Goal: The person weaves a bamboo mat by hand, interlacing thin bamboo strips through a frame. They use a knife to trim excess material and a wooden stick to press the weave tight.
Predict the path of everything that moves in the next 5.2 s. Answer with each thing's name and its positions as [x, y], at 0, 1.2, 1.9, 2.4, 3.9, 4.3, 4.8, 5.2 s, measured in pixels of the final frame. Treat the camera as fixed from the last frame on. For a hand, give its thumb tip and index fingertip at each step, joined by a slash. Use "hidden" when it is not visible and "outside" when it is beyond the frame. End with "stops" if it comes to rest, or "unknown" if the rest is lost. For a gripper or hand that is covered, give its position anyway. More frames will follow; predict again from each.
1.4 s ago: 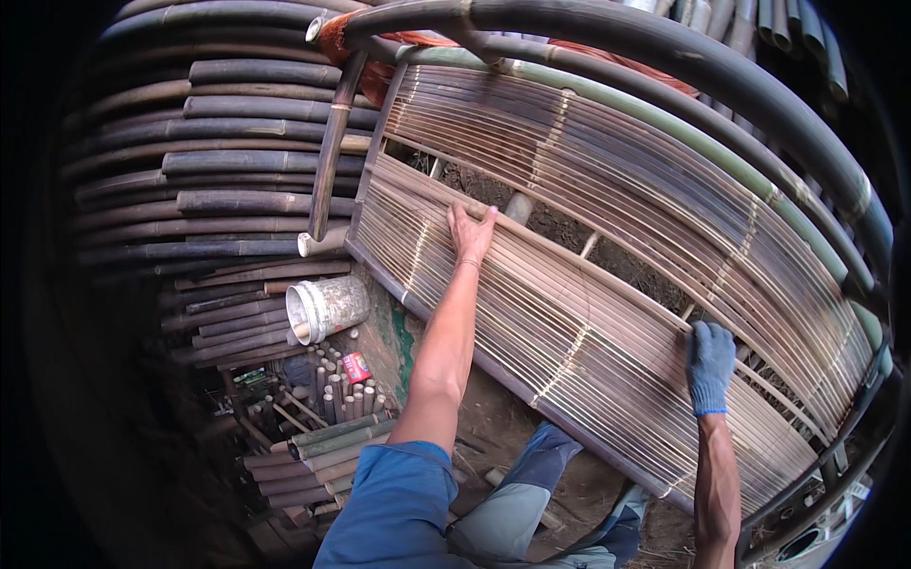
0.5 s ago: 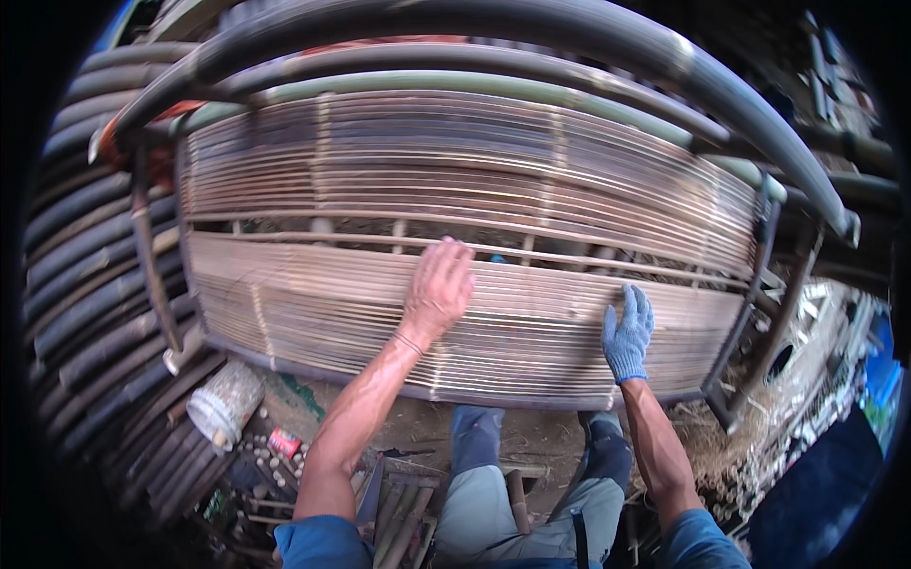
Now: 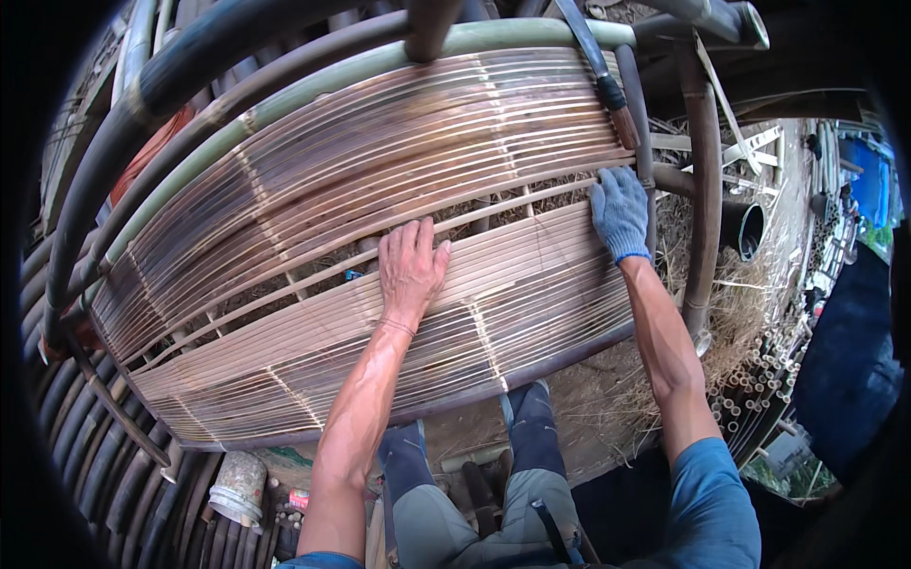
long thin bamboo strip: [335, 270] [307, 295] [310, 292] stops
thin brown binding thread: [542, 239] [542, 239] [536, 234] [532, 231] [518, 215] [526, 213] [548, 232] [513, 254]
left hand: [444, 245]/[429, 222] [495, 215]/[482, 225] [498, 222]/[486, 225] [512, 233]/[500, 218] [505, 203]/[499, 208] [507, 205]/[500, 210] [519, 211]/[516, 215] [515, 229]/[497, 202]
right hand: [596, 185]/[604, 173] [612, 174]/[616, 166] [609, 180]/[610, 184] [578, 220]/[589, 211] [515, 200]/[526, 213] [536, 210]/[540, 205] [584, 264]/[580, 250] [746, 371]/[753, 363]

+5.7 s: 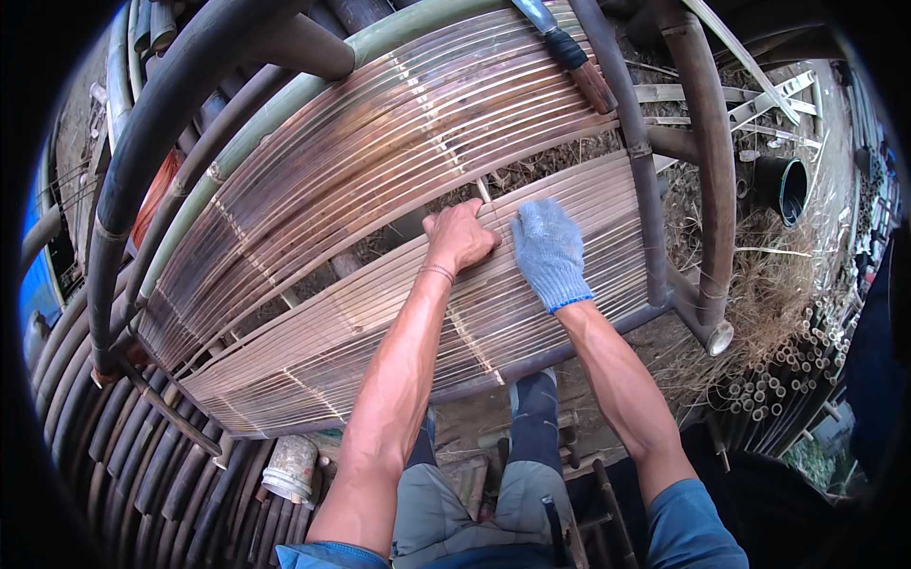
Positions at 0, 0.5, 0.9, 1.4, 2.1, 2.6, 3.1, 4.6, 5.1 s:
thin brown binding thread: [505, 228] [503, 233] [524, 248] [533, 248] [517, 230] stops
thin brown binding thread: hidden hidden hidden hidden [326, 323] [325, 355] [343, 341] [294, 327] [288, 343]
left hand: [495, 238]/[482, 223] [521, 245]/[483, 220] [513, 237]/[474, 218] [517, 236]/[476, 219] [290, 376]/[288, 366] [324, 346]/[327, 337] [328, 328]/[333, 323] [289, 300]/[294, 300] [287, 327]/[294, 327]
right hand: [513, 232]/[526, 218] [586, 185]/[588, 198] [556, 290]/[558, 293] [585, 296]/[583, 290] [393, 374]/[404, 363] [329, 370]/[339, 376] [388, 370]/[398, 356] [309, 286]/[311, 263] [349, 391]/[341, 381]

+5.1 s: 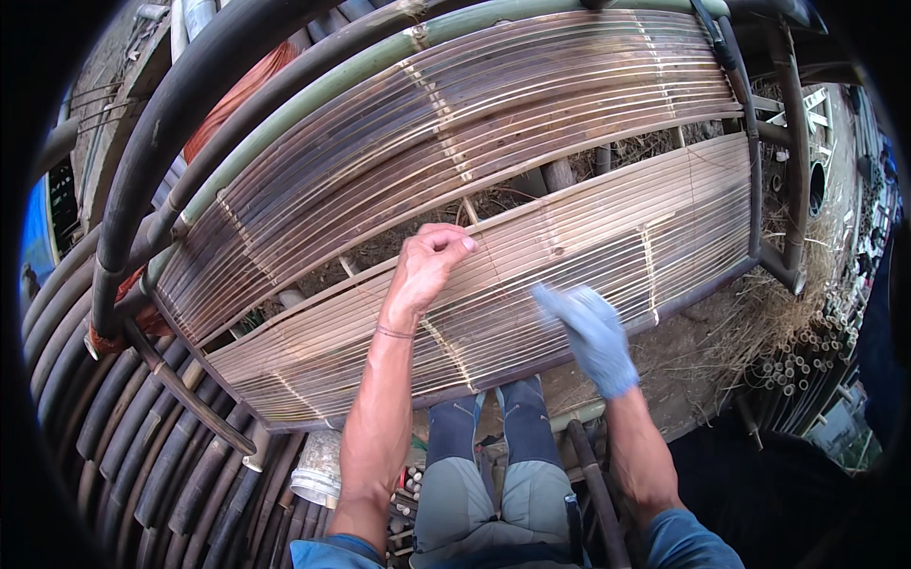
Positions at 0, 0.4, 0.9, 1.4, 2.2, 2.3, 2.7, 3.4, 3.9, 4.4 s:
thin brown binding thread: [488, 256] [500, 259] [495, 256] [485, 243] [508, 254] [479, 258] stops
thin brown binding thread: hidden hidden hidden hidden hidden hidden [380, 302] [323, 293] [394, 264] [354, 303]
left hand: [469, 243]/[469, 248] [462, 219]/[457, 215] [472, 225]/[463, 232] [474, 234]/[472, 223] [481, 229]/[476, 227] [454, 228]/[453, 216] [387, 310]/[396, 299] [289, 282]/[291, 273] [370, 257]/[374, 255] [332, 306]/[340, 307]
right hand: [551, 324]/[548, 309] [786, 466]/[774, 474] [589, 293]/[612, 265] [511, 261]/[512, 266] [567, 284]/[565, 285] [639, 237]/[633, 245] [742, 315]/[757, 301] [582, 252]/[577, 253] [393, 250]/[396, 245] [435, 295]/[440, 263]

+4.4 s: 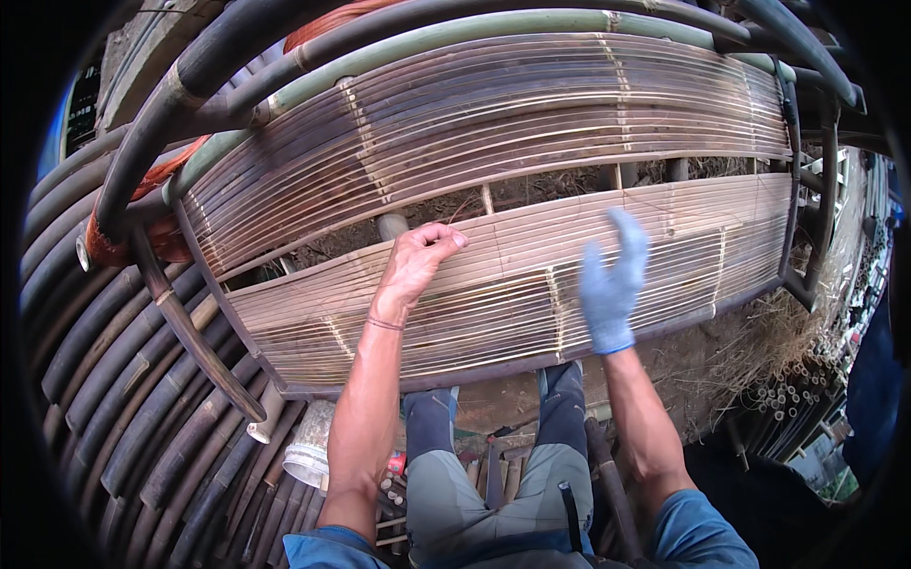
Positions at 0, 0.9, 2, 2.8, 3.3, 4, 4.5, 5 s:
thin brown binding thread: [491, 239] [504, 248] [504, 235] [490, 226] [527, 249] [502, 243] [502, 243] hidden
thin brown binding thread: hidden hidden hidden hidden hidden [304, 298] [325, 309] [406, 417]
left hand: [462, 238]/[465, 243] [493, 233]/[469, 202] [510, 255]/[485, 211] [509, 258]/[489, 218] [510, 257]/[486, 209] [374, 261]/[372, 262] [338, 294]/[320, 291] [508, 529]/[508, 521]
right hand: [597, 241]/[617, 210] [691, 468]/[693, 458] [510, 234]/[524, 234] [578, 168]/[552, 179] [559, 298]/[563, 298] [706, 473]/[708, 475] [564, 491]/[557, 496] [447, 415]/[450, 415]

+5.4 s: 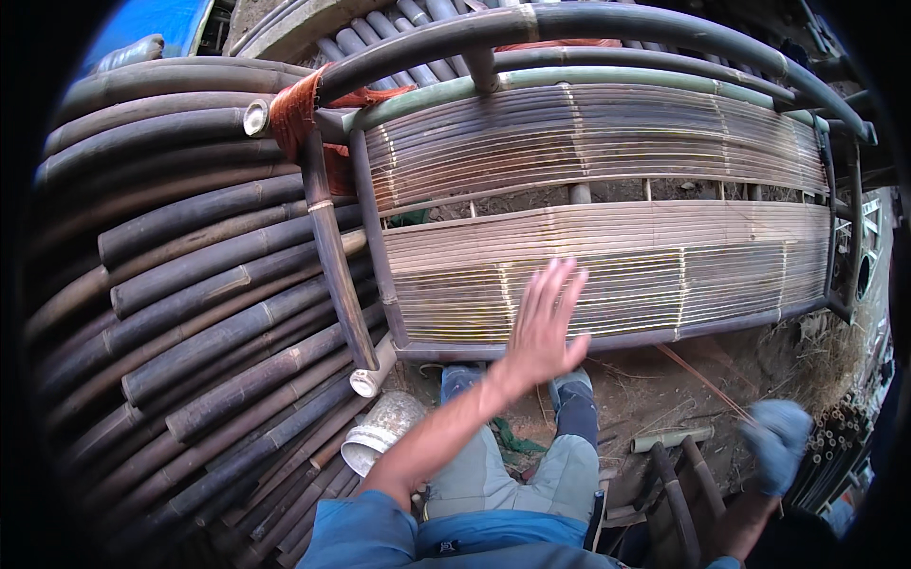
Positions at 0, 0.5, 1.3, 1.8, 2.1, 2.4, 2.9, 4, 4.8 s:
long thin bamboo strip: [646, 175] [646, 175] [646, 175] [646, 175] [646, 175] [646, 175] [646, 175] [646, 175] [639, 192]
thin brown binding thread: [697, 377] [459, 215] [489, 239] [477, 269] [486, 257] [479, 245] [488, 249] [496, 249] [470, 248]
left hand: [585, 329]/[584, 283] [437, 229]/[442, 224] [469, 219]/[470, 222] [466, 245]/[468, 251] [454, 217]/[452, 210] [470, 229]/[470, 236] [471, 232]/[468, 222] [469, 231]/[469, 225] [467, 235]/[456, 219]
right hand: [750, 421]/[751, 423] [649, 201]/[653, 205] [488, 224]/[495, 220] [523, 327]/[524, 321] [635, 488]/[636, 493] [609, 394]/[626, 371] [488, 243]/[496, 251] [521, 260]/[529, 273] [602, 247]/[589, 254]

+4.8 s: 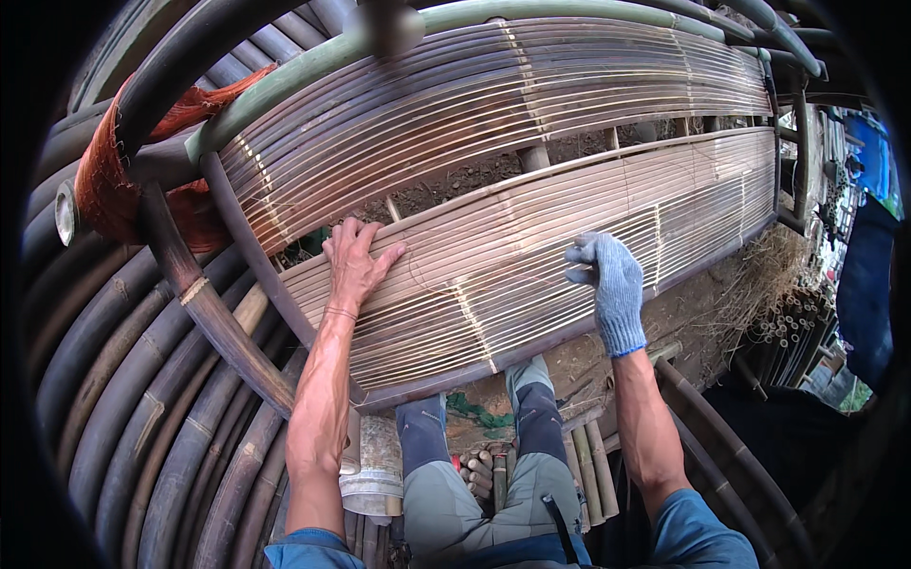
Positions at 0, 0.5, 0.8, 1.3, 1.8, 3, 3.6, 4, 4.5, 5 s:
thin brown binding thread: [417, 270] [634, 316] [402, 246] [417, 231] [416, 262] [414, 244] [419, 241] [396, 241] [405, 255] hidden
left hand: [401, 246]/[380, 226] [435, 242]/[396, 205] [370, 224]/[368, 224] [395, 211]/[396, 219] [405, 259]/[409, 259] [392, 225]/[381, 228] [390, 231]/[385, 221] [395, 232]/[396, 221] [398, 233]/[399, 222] [384, 238]/[380, 219]
right hand: [598, 239]/[580, 249] [712, 336]/[693, 328] [665, 144]/[666, 142] [425, 211]/[426, 210] [442, 299]/[438, 287] [426, 247]/[437, 243] [433, 262]/[446, 267] [454, 205]/[444, 228] [424, 303]/[423, 293] [567, 301]/[567, 298]

